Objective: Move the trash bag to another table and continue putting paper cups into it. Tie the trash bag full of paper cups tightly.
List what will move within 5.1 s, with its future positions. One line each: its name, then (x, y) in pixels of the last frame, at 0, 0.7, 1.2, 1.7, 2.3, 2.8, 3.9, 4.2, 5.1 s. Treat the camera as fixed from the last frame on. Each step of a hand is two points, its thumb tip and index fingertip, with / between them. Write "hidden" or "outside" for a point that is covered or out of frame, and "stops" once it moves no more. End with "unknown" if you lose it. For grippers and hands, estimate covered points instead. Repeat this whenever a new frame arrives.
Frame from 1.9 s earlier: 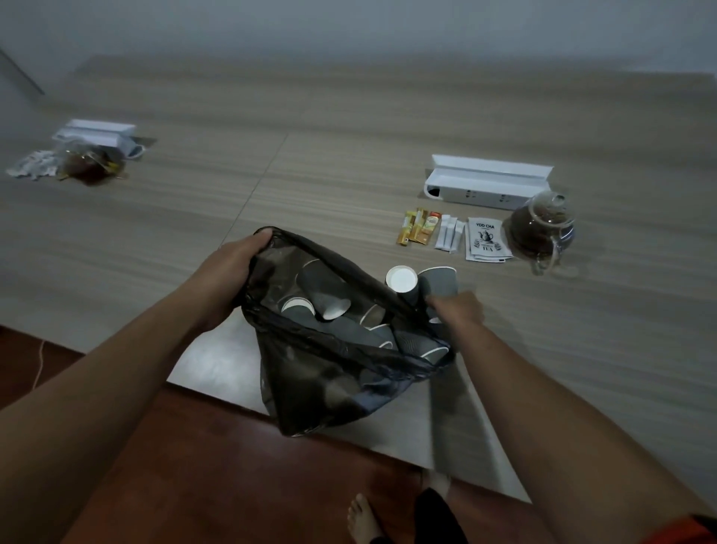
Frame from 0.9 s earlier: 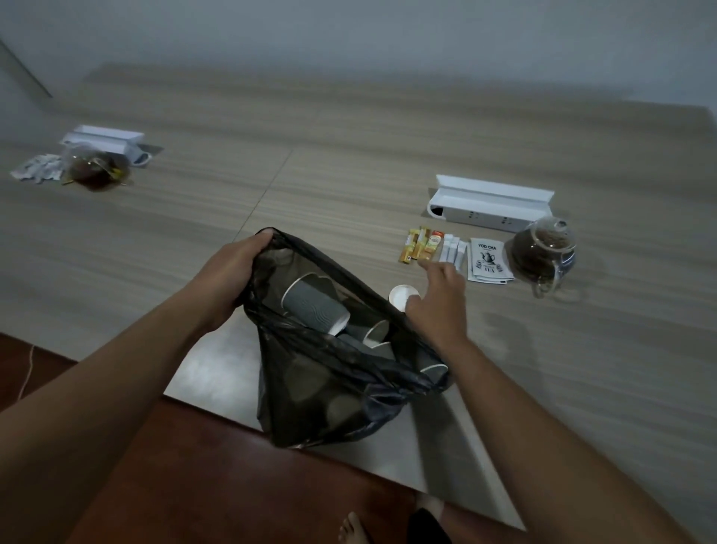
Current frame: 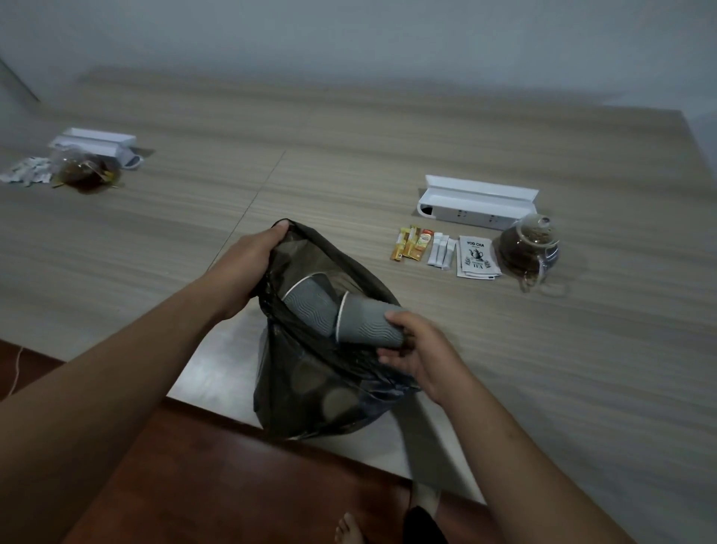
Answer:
black trash bag: (325, 350) (327, 345) (443, 359) (574, 418) (599, 416) (566, 405) (558, 405) (562, 408) (548, 420)
left hand: (291, 221)/(305, 247) (272, 226)/(293, 247) (382, 242)/(385, 250) (433, 299)/(429, 302) (474, 270)/(521, 296) (513, 288)/(533, 300) (492, 277)/(513, 300) (483, 280)/(500, 303) (535, 340)/(524, 334)
right hand: (383, 316)/(383, 324) (420, 332)/(418, 315) (587, 323)/(603, 340) outside outside/(712, 344) (705, 346)/(691, 348) (665, 351)/(625, 337) (705, 357)/(663, 353) (580, 389)/(592, 380)

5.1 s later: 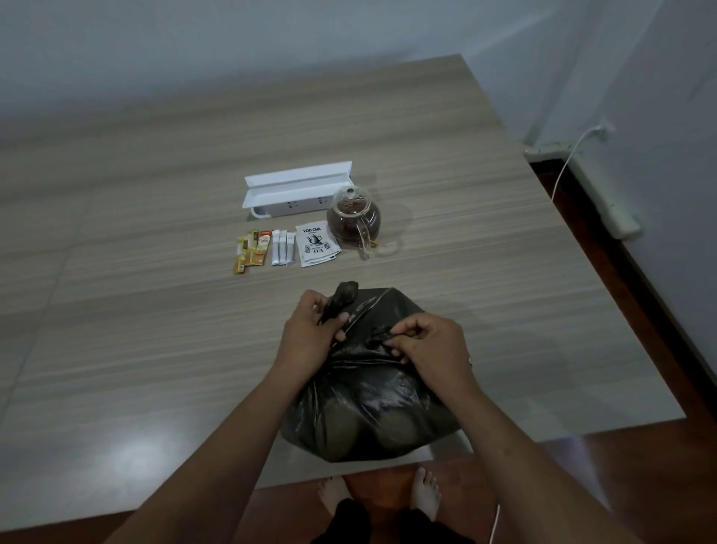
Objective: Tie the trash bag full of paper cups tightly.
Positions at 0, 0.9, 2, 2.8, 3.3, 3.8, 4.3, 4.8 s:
black trash bag: (370, 381) (375, 382) (365, 383) (358, 370) (358, 366) (349, 366) (355, 363) (357, 366)
left hand: (345, 313)/(332, 312) (371, 325)/(371, 325) (342, 298)/(344, 319) (334, 318)/(350, 322) (341, 341)/(326, 346) (355, 307)/(356, 341) (355, 315)/(354, 307) (369, 323)/(376, 318)
right hand: (391, 341)/(391, 332) (394, 337)/(407, 320) (364, 342)/(369, 341) (378, 323)/(368, 327) (404, 336)/(398, 328) (405, 332)/(407, 334) (407, 335)/(405, 323) (395, 304)/(393, 293)

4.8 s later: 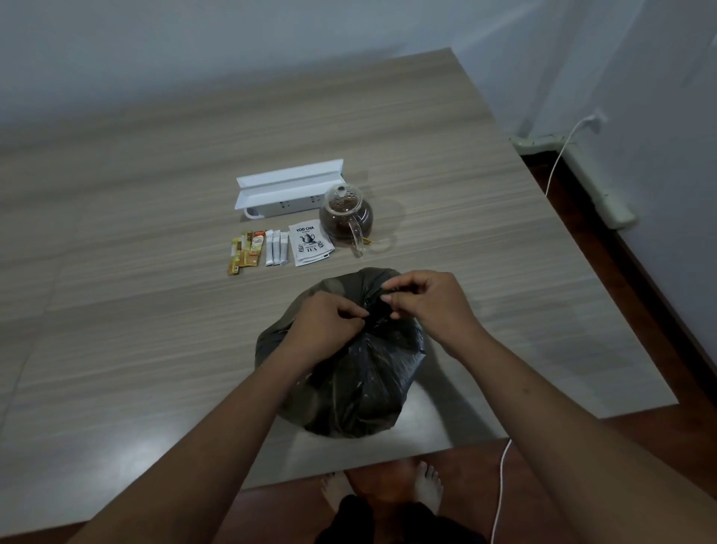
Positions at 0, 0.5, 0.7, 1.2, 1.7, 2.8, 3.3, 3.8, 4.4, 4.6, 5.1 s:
black trash bag: (351, 361) (350, 363) (350, 362) (339, 365) (344, 366) (343, 352) (342, 352) (454, 309) (674, 422) outside outside
left hand: (362, 319)/(369, 313) (362, 297)/(362, 315) (359, 294)/(360, 312) (341, 290)/(344, 313) (337, 332)/(336, 289) (317, 326)/(316, 335) (326, 331)/(337, 316) (467, 293)/(480, 292) outside outside outside
right hand: (386, 299)/(384, 288) (381, 314)/(374, 306) (360, 315)/(371, 315) (354, 318)/(346, 318) (355, 324)/(347, 326) (368, 318)/(364, 322) (366, 330)/(363, 327) (521, 308)/(521, 306) outside outside outside

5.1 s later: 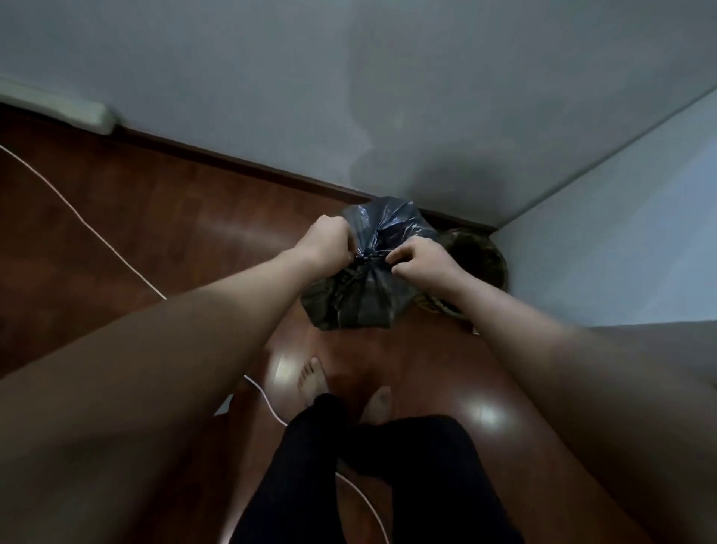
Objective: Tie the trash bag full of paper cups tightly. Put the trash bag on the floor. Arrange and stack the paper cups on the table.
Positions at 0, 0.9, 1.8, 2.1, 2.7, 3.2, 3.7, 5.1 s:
black trash bag: (367, 267) (351, 275) stops
left hand: (347, 255)/(354, 256) (349, 261)/(356, 261) (505, 189)/(481, 192) (682, 152)/(627, 154) outside outside outside outside
right hand: (399, 269)/(385, 261) (380, 268)/(377, 261) (593, 187)/(580, 164) outside outside outside outside outside

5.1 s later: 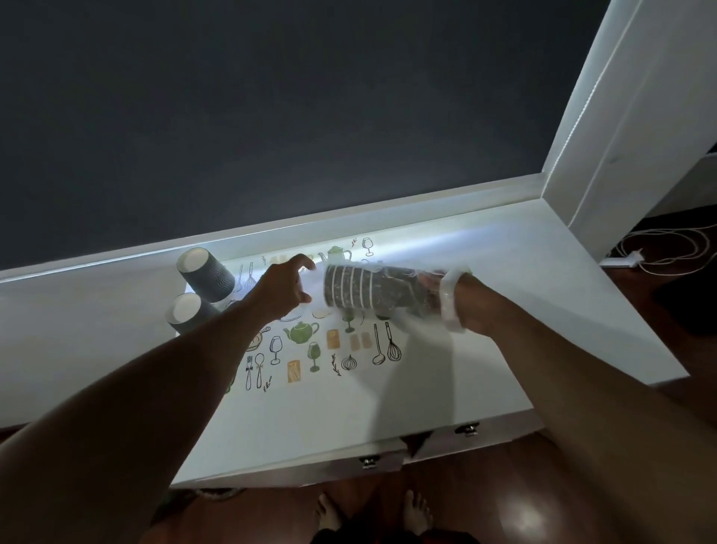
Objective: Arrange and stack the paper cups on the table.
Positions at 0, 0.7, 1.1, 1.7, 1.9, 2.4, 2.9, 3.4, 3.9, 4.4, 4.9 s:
stack of gray paper cups: (375, 288) (418, 280) (482, 276) (421, 278) (404, 281) (325, 238) (175, 211) (180, 247) (198, 286) stops
clear plastic cup packaging: (390, 292) (392, 278) (382, 269) (377, 246) stops
single gray paper cup: (192, 315) (192, 315) (192, 315) (192, 315) (192, 315) (192, 315) (192, 315) (192, 315) (192, 315) (210, 334) (176, 216)
left hand: (307, 300)/(309, 271) (348, 283)/(346, 269) (327, 262)/(328, 269) (394, 264)/(387, 262) (378, 278)/(367, 264) (293, 272)/(289, 244) (167, 257)/(166, 236) (180, 290)/(179, 280) (171, 320)/(172, 303) (203, 362)/(203, 339) (166, 247)/(160, 215)
right hand: (418, 279)/(419, 281) (454, 270)/(454, 269) (524, 265)/(520, 270) (457, 257)/(451, 266) (438, 256)/(430, 261) (321, 263)/(330, 243) (179, 247)/(183, 208) (184, 278)/(194, 241) (223, 306)/(227, 275) (222, 351)/(225, 320) (189, 240)/(191, 205)

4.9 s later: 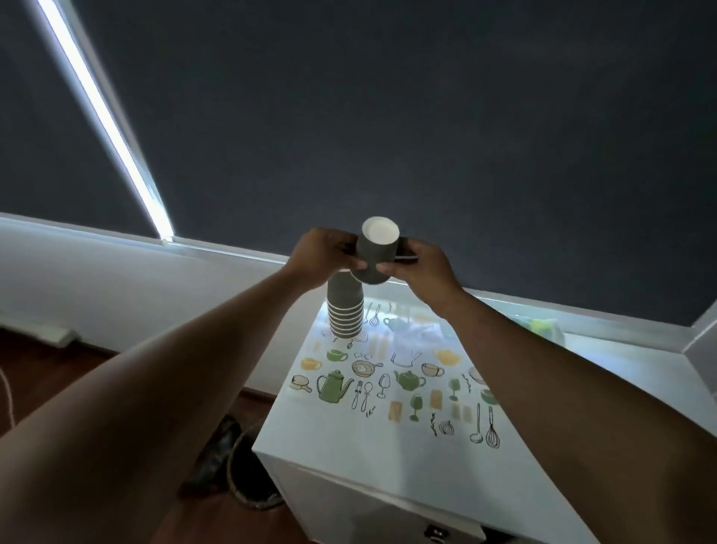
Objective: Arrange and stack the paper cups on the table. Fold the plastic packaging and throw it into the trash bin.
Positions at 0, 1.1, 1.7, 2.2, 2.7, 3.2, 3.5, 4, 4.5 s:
clear plastic cup packaging: (521, 329) (521, 329) (521, 329) (485, 346) (488, 365) (478, 412) (475, 393) (480, 402) (490, 375)
single gray paper cup: (375, 250) (341, 271) stops
left hand: (362, 269)/(365, 246) (326, 294)/(317, 282) (428, 334)/(392, 333) (402, 344)/(398, 331) (469, 361)/(463, 373) (464, 391)/(461, 390) (445, 376)/(461, 367) (464, 387)/(461, 386) (482, 374)/(481, 360)
right hand: (379, 270)/(386, 246) (349, 290)/(358, 273) (536, 323)/(567, 310) (586, 376)/(594, 376) (558, 413)/(575, 400) (491, 384)/(497, 391) (502, 390)/(496, 382) (527, 376)/(516, 357) (518, 385)/(511, 365)

